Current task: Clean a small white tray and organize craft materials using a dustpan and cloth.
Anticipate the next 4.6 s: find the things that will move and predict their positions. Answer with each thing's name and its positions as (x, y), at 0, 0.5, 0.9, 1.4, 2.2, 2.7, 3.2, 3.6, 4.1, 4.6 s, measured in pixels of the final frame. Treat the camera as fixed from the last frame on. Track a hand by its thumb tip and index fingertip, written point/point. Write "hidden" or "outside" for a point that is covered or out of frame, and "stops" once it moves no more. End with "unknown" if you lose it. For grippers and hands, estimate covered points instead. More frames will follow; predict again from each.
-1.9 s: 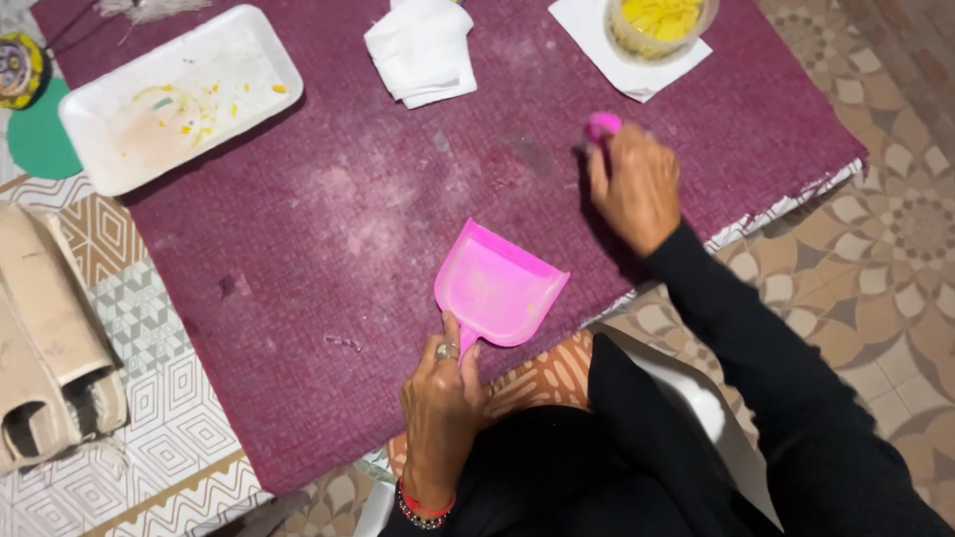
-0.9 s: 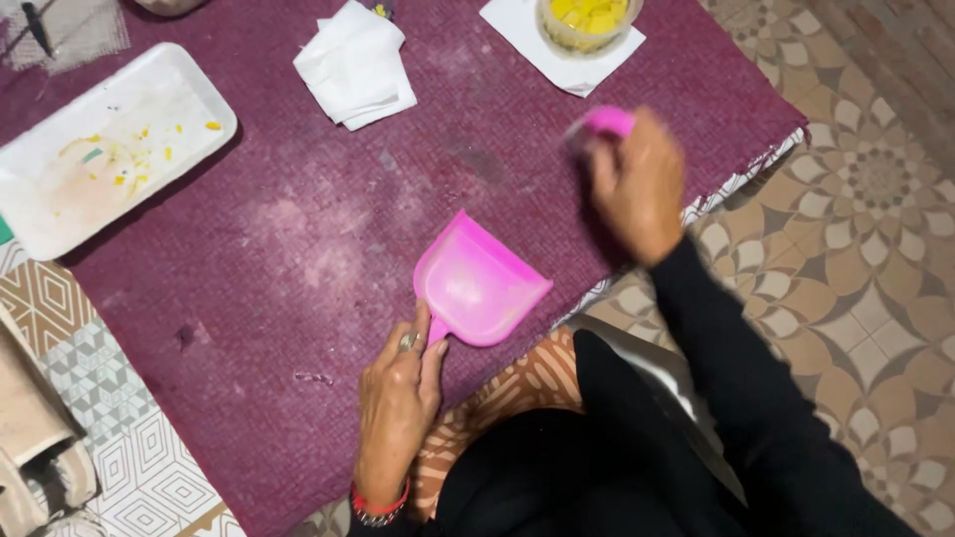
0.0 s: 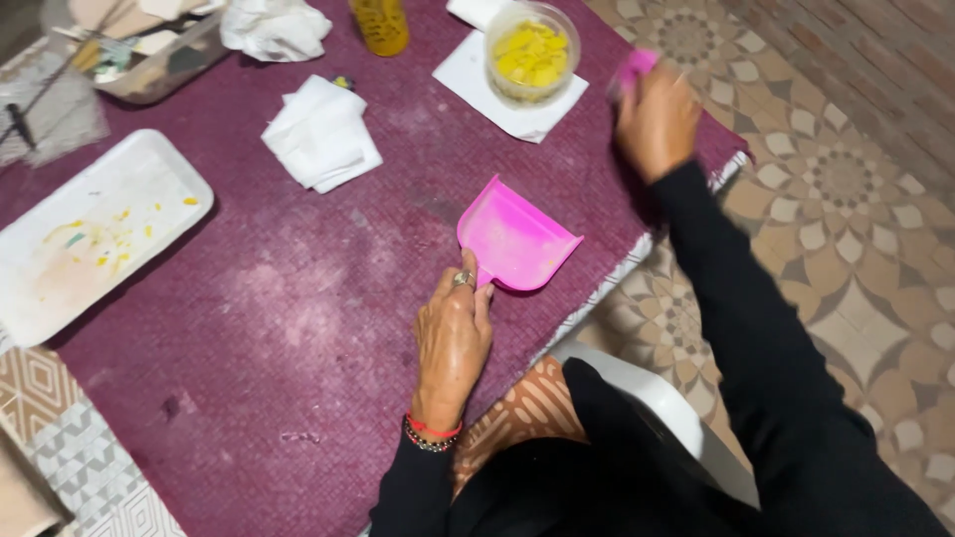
pink dustpan: (516, 239) (438, 264) (425, 272) (421, 274) (428, 269) (360, 335) (321, 351) (308, 352) (319, 408) (327, 429)
small pink hand brush: (633, 70) (483, 118) (447, 83) (393, 139) (528, 114) (419, 124) (285, 218) (234, 159) (279, 201) (326, 217)
left hand: (487, 289)/(470, 252) (419, 318)/(398, 286) (416, 330)/(386, 301) (412, 331)/(388, 309) (412, 330)/(388, 297) (359, 404)/(324, 375) (331, 413)/(291, 395) (323, 414)/(283, 397) (325, 474)/(286, 454) (326, 502)/(293, 478)
right hand: (621, 83)/(645, 84) (476, 136)/(495, 141) (450, 99)/(459, 98) (385, 166)/(398, 165) (527, 131)/(543, 145) (417, 143)/(419, 131) (283, 240)/(312, 241) (246, 172)/(228, 161) (290, 218)/(283, 209) (333, 237)/(345, 231)

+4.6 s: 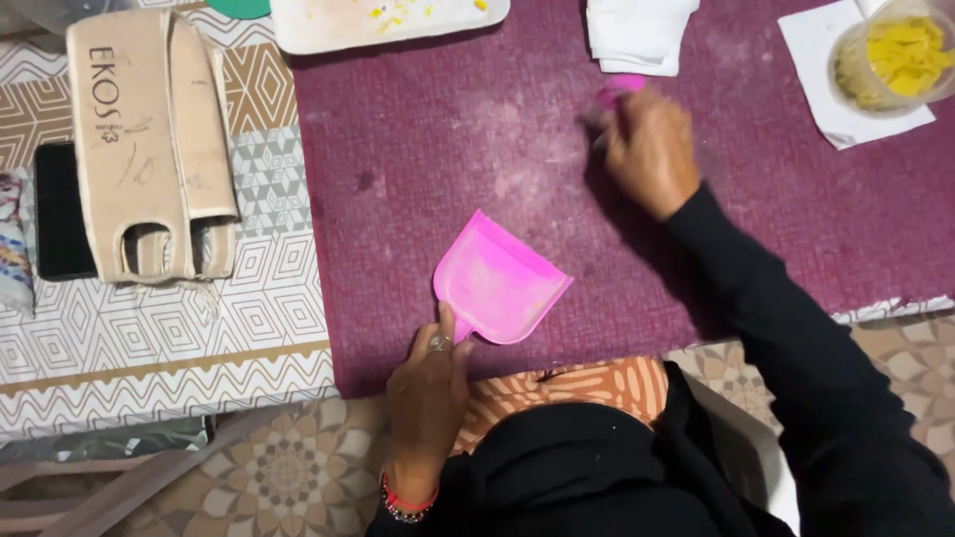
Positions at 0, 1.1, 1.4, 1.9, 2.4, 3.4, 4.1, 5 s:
pink dustpan: (497, 282) (450, 311) (439, 328) (419, 339) (405, 311) (349, 4) outside (327, 71)
small pink hand brush: (616, 92) (435, 168) (440, 157) (438, 148) (326, 238) outside outside (510, 29)
left hand: (465, 342)/(445, 303) (426, 376)/(399, 338) (419, 394)/(389, 352) (394, 410)/(372, 366) (384, 378)/(358, 340) (326, 68)/(299, 15) outside (335, 160)/(287, 127)
right hand: (608, 115)/(619, 117) (474, 158)/(477, 168) (504, 150)/(494, 139) (494, 127)/(496, 136) (416, 213)/(411, 218) outside/(520, 3) outside (546, 51)/(568, 12)

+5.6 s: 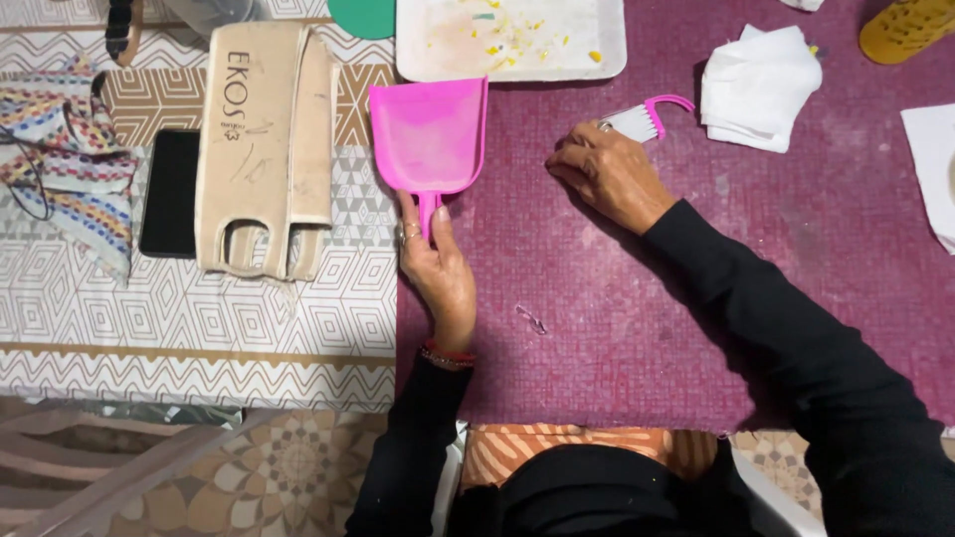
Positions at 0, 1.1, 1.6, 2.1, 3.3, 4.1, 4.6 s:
pink dustpan: (428, 139) (404, 140) (395, 141) (396, 140) (561, 397) (567, 395) (559, 402)
small pink hand brush: (649, 119) (649, 119) (649, 119) (649, 119) (814, 246) (705, 422) (680, 417)
left hand: (441, 210)/(401, 191) (427, 214)/(383, 197) (421, 219)/(380, 203) (420, 216)/(378, 199) (503, 436)/(510, 385) (503, 431)/(514, 386) (495, 436)/(508, 387)
right hand: (551, 171)/(553, 166) (560, 164)/(566, 168) (598, 102)/(595, 108) outside (773, 193)/(783, 193) (642, 390)/(640, 383) (620, 387)/(619, 371)

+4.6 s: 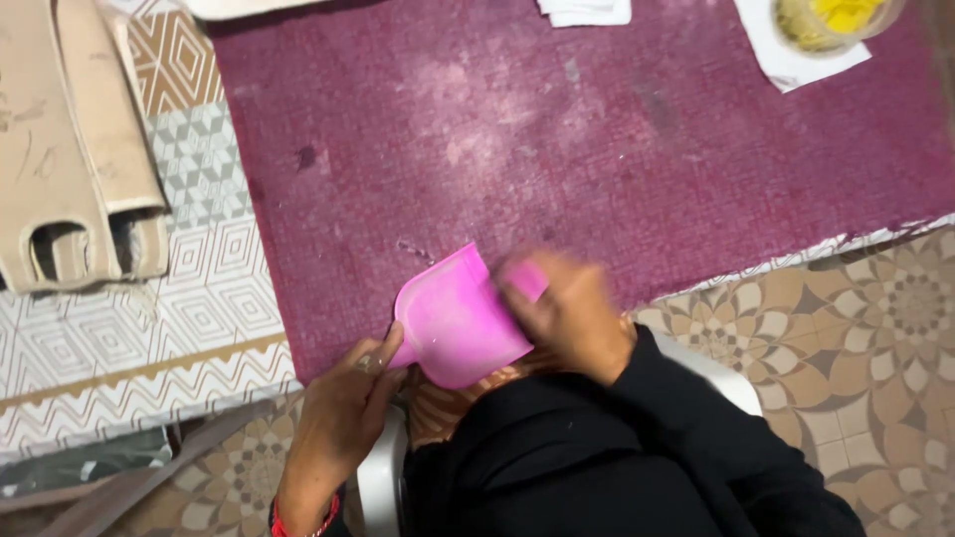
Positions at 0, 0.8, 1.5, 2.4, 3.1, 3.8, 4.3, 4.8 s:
pink dustpan: (457, 321) (459, 280) (368, 342) (328, 375) (329, 383) (277, 354) outside outside
small pink hand brush: (521, 279) (639, 12) (438, 186) (241, 211) (277, 354) (306, 223) (531, 96) (543, 94)
left hand: (398, 371)/(402, 320) (405, 335)/(402, 286) (324, 421)/(311, 370) (306, 459)/(310, 465) (305, 467)/(287, 431) (234, 444)/(261, 431) outside outside
right hand: (504, 285)/(501, 270) (619, 20)/(628, 18) (443, 185)/(436, 193) (250, 213)/(266, 219) (276, 368)/(275, 362) (320, 227)/(307, 220) (528, 103)/(530, 83) (534, 105)/(540, 82)

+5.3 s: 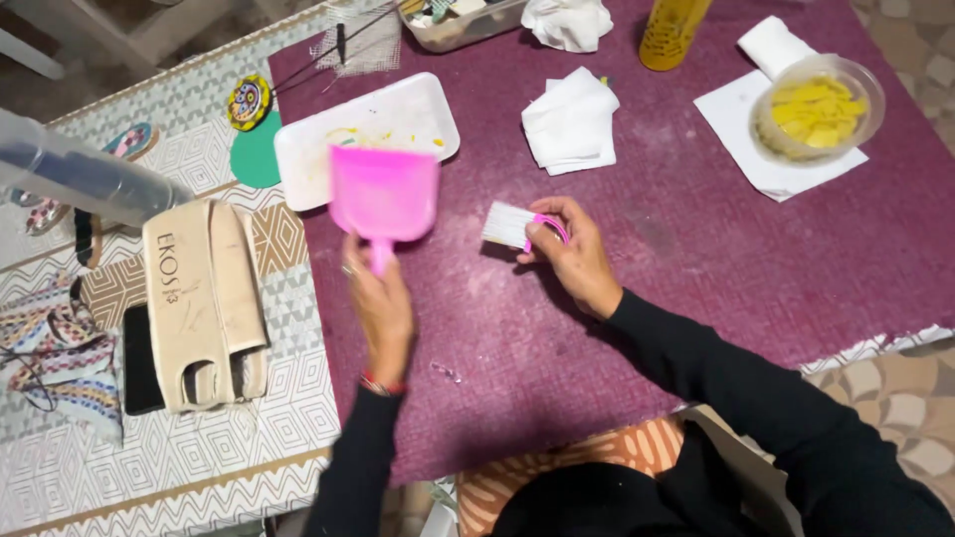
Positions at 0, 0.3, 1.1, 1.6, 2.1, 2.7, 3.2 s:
pink dustpan: (382, 195) (457, 246) (473, 236) stops
small pink hand brush: (525, 228) (466, 226) (470, 238) stops
crumpled white tissue: (567, 22) (567, 22) (549, 12) (509, 78) (362, 170) hidden hidden
left hand: (388, 259)/(355, 236) (480, 319)/(458, 292) (368, 171)/(370, 172) (433, 171)/(412, 122) (381, 142)/(400, 112) (374, 72)/(373, 106) (435, 128)/(398, 65)
right hand: (530, 225)/(532, 207) (478, 217)/(488, 212) (541, 43)/outside (488, 85)/(509, 58) (381, 123)/(368, 56) (534, 152)/(549, 104) (574, 184)/(574, 171)

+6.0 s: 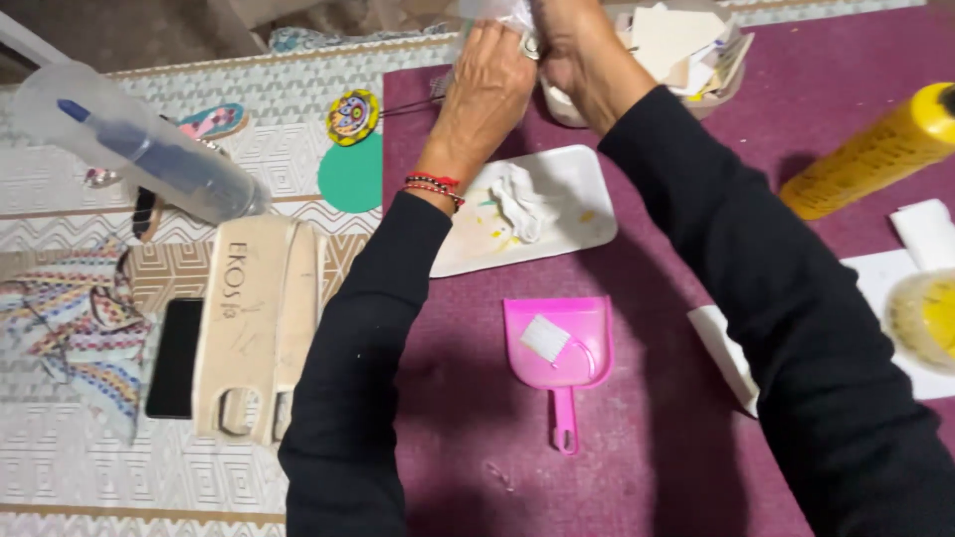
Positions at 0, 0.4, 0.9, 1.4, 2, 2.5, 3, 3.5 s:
folded white cloth napkins: (727, 355) (727, 355) (727, 355) (727, 355) (727, 355) (727, 355) (732, 355) outside
clear plastic bag of craft pieces: (500, 18) (480, 48) (459, 78) (465, 95) (478, 88) stops
small dark blue and yellow ornament: (732, 218) (732, 218) (732, 218) (732, 218) (732, 218) (732, 218) (761, 222) (650, 202)
thin dark metal rod: (418, 104) (418, 104) (483, 159) (478, 148) (496, 137) (504, 139) (514, 141) (514, 141)
left hand: (516, 68)/(514, 75) (427, 122)/(441, 86) (449, 129)/(457, 115) (462, 141)/(466, 140) (460, 143)/(467, 134) (435, 125)/(429, 116) (756, 234)/(754, 196) (788, 221)/(766, 129)

